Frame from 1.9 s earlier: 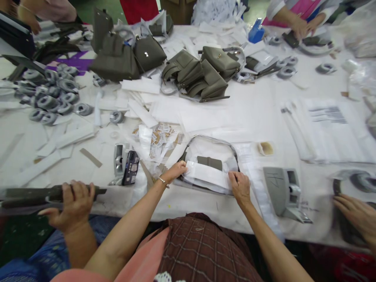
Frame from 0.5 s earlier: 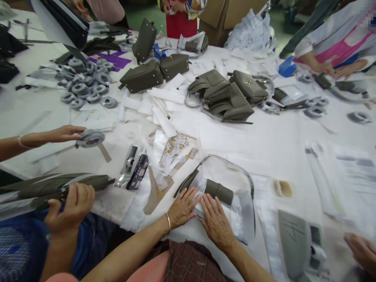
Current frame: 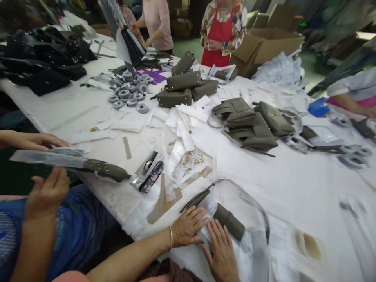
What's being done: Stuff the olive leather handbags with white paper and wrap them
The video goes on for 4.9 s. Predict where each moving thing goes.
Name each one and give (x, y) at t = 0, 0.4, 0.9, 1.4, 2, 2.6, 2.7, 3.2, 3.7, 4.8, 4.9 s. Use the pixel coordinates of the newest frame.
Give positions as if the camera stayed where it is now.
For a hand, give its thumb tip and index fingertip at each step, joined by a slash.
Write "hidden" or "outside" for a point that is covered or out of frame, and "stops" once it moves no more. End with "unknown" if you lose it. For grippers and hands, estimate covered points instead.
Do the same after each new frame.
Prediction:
white foam paper strip: (210, 234) (206, 227) (215, 235) (215, 236) (223, 242) stops
small brown and white hang tag: hidden hidden hidden (200, 166) (188, 207) (197, 215) (198, 217) (205, 209) (226, 224) (219, 202) (216, 204)
left hand: (202, 241)/(209, 220) (197, 226)/(201, 208) (207, 171)/(205, 169) (202, 173)/(202, 172) (190, 206)/(192, 200) (199, 217)/(203, 210) (198, 219)/(204, 213) (197, 215)/(201, 206) (214, 220)/(218, 226) (209, 184)/(208, 187) (208, 185)/(207, 187)
right hand: (207, 242)/(208, 224) (206, 221)/(210, 207) (205, 222)/(207, 207) (206, 221)/(206, 207) (197, 212)/(197, 203) (205, 212)/(200, 219) (207, 213)/(204, 218) (224, 210)/(219, 215) (228, 195)/(225, 200) (209, 186)/(212, 193) (209, 187)/(212, 192)

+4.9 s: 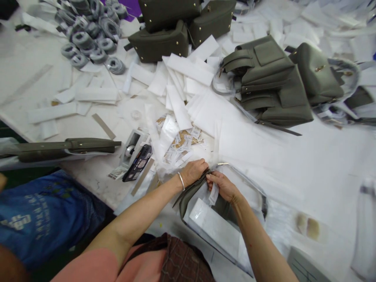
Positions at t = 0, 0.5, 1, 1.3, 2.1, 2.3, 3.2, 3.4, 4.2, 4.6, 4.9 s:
olive handbag with white wrapping: (220, 215) (218, 217) (216, 215) (216, 215) (216, 215) (216, 215) (216, 215) (216, 215) (212, 214) stops
small brown and white hang tag: (214, 192) (212, 189) (205, 176) (207, 177) (207, 177) (208, 176) (206, 177) (207, 176) (199, 175) (197, 177) (191, 180)
left hand: (206, 169)/(204, 171) (203, 168)/(203, 171) (197, 165)/(193, 170) (197, 166)/(194, 171) (202, 172)/(203, 174) (202, 175)/(205, 175) (204, 178)/(203, 180) (203, 177)/(202, 179) (196, 175)/(201, 176) (195, 182)/(202, 181) (187, 182)/(185, 172)
right hand: (206, 175)/(209, 180) (208, 178)/(208, 175) (206, 185)/(207, 170) (209, 171)/(207, 167) (212, 178)/(212, 179) (210, 175)/(210, 176) (206, 179)/(211, 170) (205, 178)/(205, 176) (194, 178)/(199, 172) (194, 181)/(192, 177) (193, 178)/(196, 174)

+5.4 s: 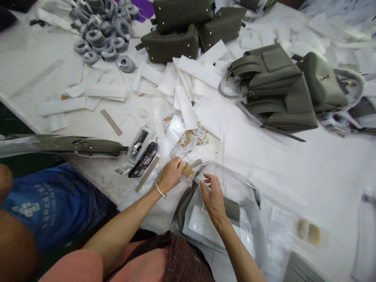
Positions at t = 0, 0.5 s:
left hand: (183, 163)/(181, 168) (186, 160)/(186, 156)
right hand: (203, 183)/(203, 178) (203, 186)/(200, 185)

